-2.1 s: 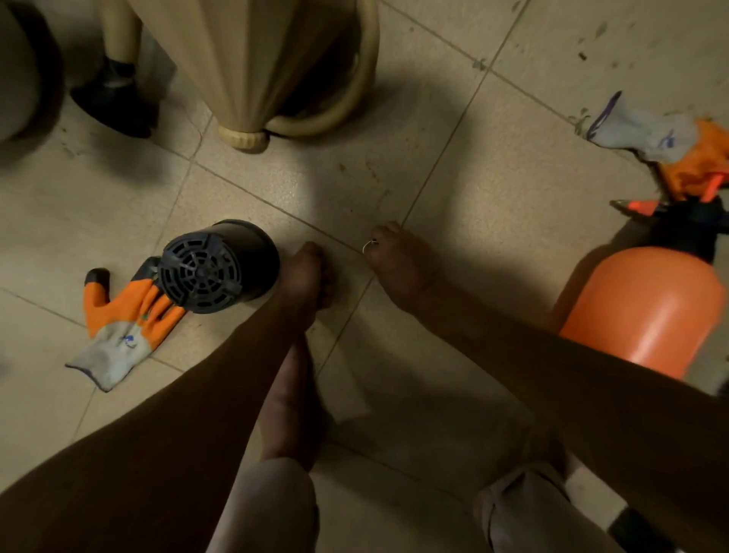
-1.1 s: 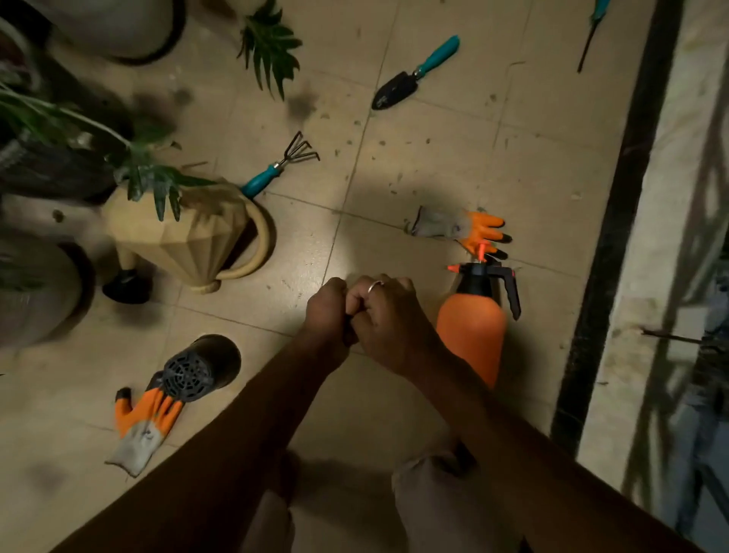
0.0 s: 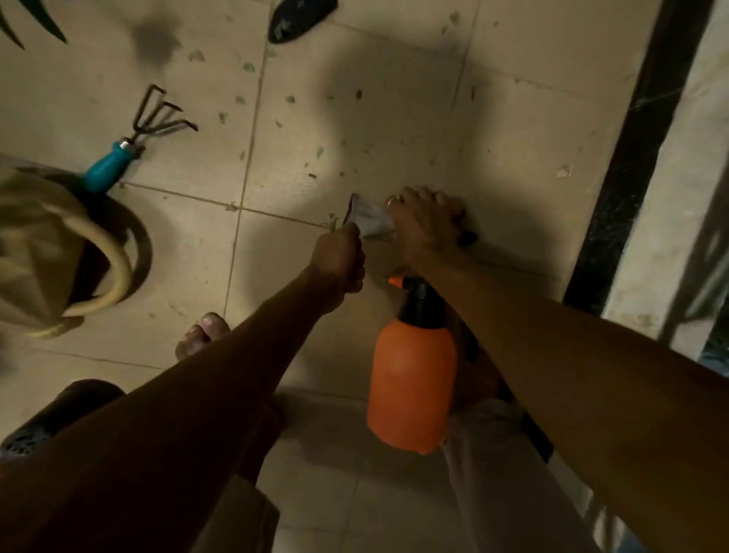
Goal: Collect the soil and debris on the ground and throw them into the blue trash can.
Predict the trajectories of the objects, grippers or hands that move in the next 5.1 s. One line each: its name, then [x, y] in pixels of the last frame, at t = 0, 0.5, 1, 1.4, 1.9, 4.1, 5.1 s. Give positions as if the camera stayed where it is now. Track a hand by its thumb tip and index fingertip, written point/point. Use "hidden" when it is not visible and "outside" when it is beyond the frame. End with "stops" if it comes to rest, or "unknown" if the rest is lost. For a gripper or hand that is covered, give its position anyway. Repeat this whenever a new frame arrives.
orange and grey gardening glove: [385, 219] [528, 187] [555, 164] [542, 170] stops
orange pump spray bottle: [413, 371] [413, 371] [413, 371] [413, 368] [410, 338] [581, 40] [581, 40]
left hand: [353, 241]/[349, 244] [372, 231]/[367, 240] [432, 234]/[438, 245] [415, 235]/[417, 245] [403, 222]/[402, 231] [363, 248]/[357, 256] [260, 231]/[275, 237]
right hand: [397, 223]/[392, 206] [555, 172]/[548, 159] [581, 191]/[567, 183] [454, 283]/[458, 311] [465, 255]/[458, 290] [407, 207]/[419, 186] [362, 226]/[379, 205]

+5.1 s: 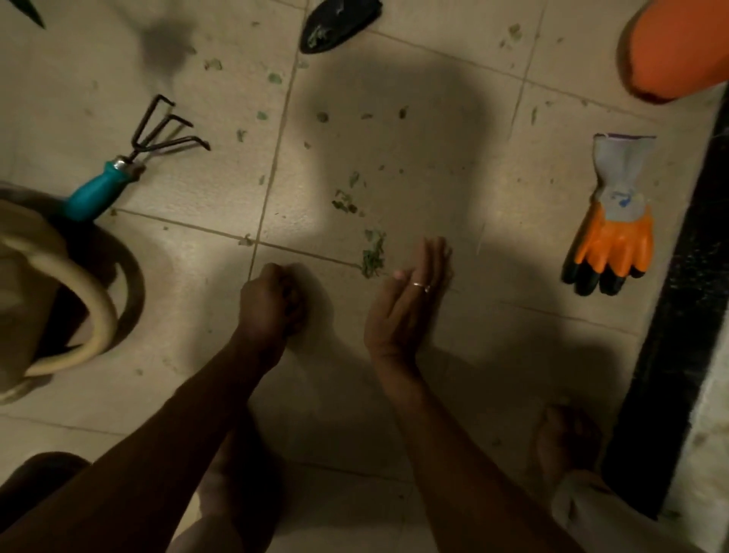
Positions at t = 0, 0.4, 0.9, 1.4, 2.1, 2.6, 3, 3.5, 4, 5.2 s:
teal-handled hand rake: [125, 166] [125, 166] [125, 166] [125, 166] [125, 166] [120, 154] [117, 133] [104, 148] stops
left hand: [281, 270]/[300, 279] [270, 262]/[289, 281] [245, 226]/[234, 241] [190, 222]/[173, 240] [188, 244]/[173, 257] [184, 243]/[169, 263] [201, 242]/[185, 260] [221, 253]/[210, 270] [218, 255]/[209, 275] [205, 274]/[197, 295]
right hand: [407, 268]/[426, 243] [280, 156]/[290, 129] [343, 112]/[340, 89] [225, 16]/[215, 21] [233, 143]/[211, 143] [208, 127]/[190, 124] [221, 130]/[201, 136] [290, 106]/[257, 80] [244, 222]/[211, 194] [179, 175]/[173, 148]

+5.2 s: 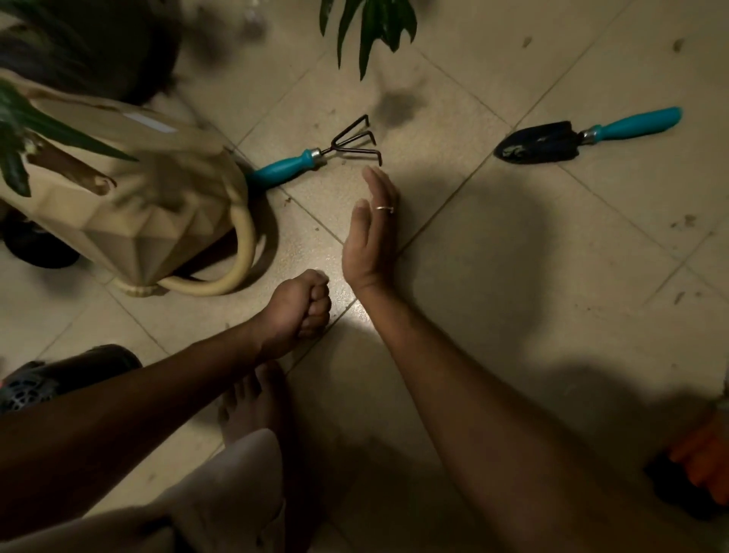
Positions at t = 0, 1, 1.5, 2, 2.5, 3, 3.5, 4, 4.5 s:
bits of green leaf debris: hidden [355, 249] [331, 290] [334, 286] [309, 305] [283, 324] hidden hidden hidden
left hand: [324, 280]/[313, 293] [325, 278]/[314, 291] [328, 278]/[332, 278] [335, 266]/[336, 279] [306, 274]/[291, 285] [302, 280]/[293, 292] [305, 296]/[290, 303] [294, 299]/[282, 308] [299, 298]/[286, 307]
right hand: [363, 202]/[365, 180] [365, 266]/[356, 270] [319, 275]/[329, 271] [320, 279]/[331, 264] [354, 259]/[379, 228] [391, 194]/[386, 175] [346, 251]/[326, 260] [329, 259]/[325, 233] [336, 268]/[314, 236]

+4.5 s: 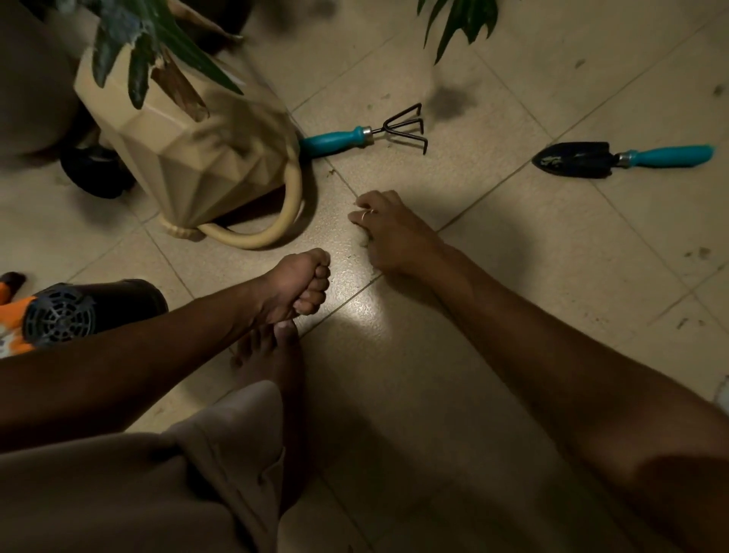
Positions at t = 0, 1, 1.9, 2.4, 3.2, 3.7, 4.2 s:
left hand: [327, 265]/[316, 270] [336, 266]/[326, 273] [455, 229]/[452, 235] [682, 245]/[696, 259] [575, 234]/[580, 250] [584, 234]/[588, 247] [533, 239]/[539, 252]
right hand: [367, 241]/[351, 209] [360, 294]/[352, 296] [504, 222]/[481, 230] outside [596, 237]/[602, 211] outside [552, 249]/[549, 223]

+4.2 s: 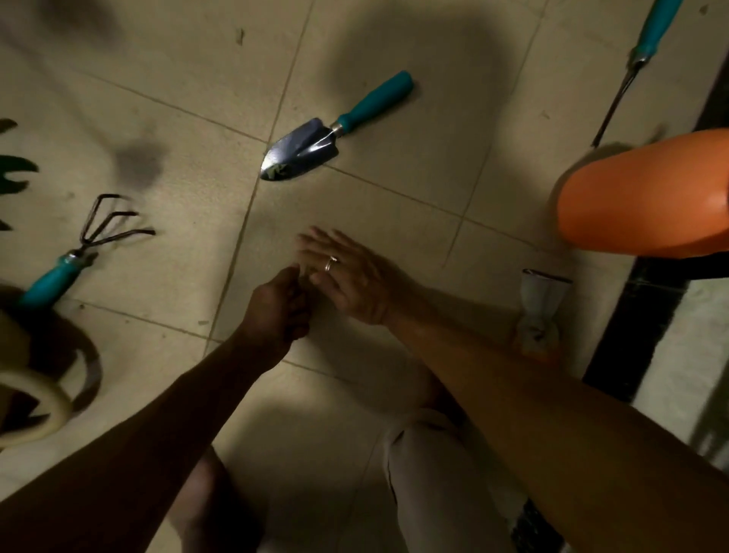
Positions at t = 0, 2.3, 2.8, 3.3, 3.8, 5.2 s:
left hand: [297, 268]/[298, 289] [228, 318]/[229, 343] [239, 304]/[255, 319] [242, 316]/[242, 334] [235, 303]/[217, 327] [141, 368]/[131, 403]
right hand: [317, 269]/[303, 242] [294, 291]/[295, 290] [255, 326]/[248, 321] [246, 351]/[232, 354] [290, 304]/[314, 266] [236, 387]/[269, 345]

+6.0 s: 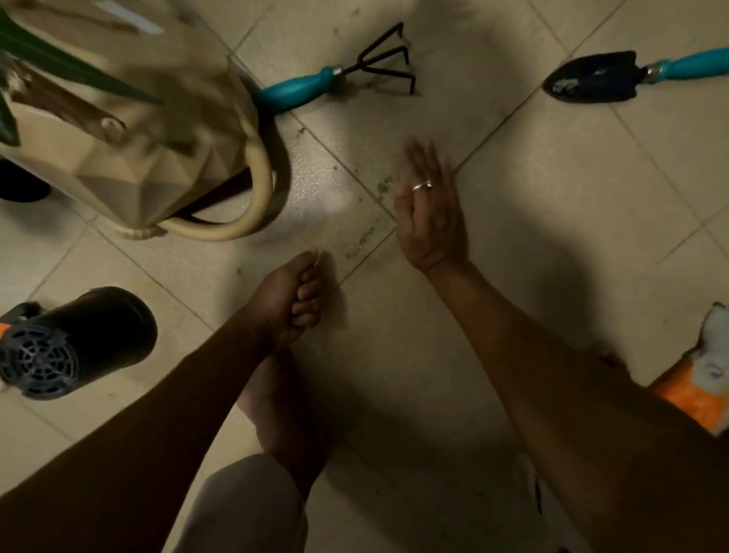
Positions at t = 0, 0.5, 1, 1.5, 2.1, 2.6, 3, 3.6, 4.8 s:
fine soil and leaf crumbs: [374, 211] [374, 211] [374, 211] [374, 211] [374, 211] [374, 211] [304, 294] [216, 400] [186, 404]
left hand: [313, 252]/[303, 279] [285, 286]/[283, 323] [249, 299]/[244, 336] [208, 356]/[203, 392] [182, 360]/[179, 397] [195, 373]/[191, 411] [170, 417]/[164, 460] [183, 426]/[180, 463] [89, 490]/[89, 535]
right hand: [405, 182]/[411, 145] [375, 219]/[364, 185] [276, 271]/[276, 239] [245, 302]/[238, 273] [215, 347]/[204, 328] [284, 313]/[276, 278] [194, 381]/[187, 348] [215, 409]/[200, 376] [151, 414]/[147, 380]

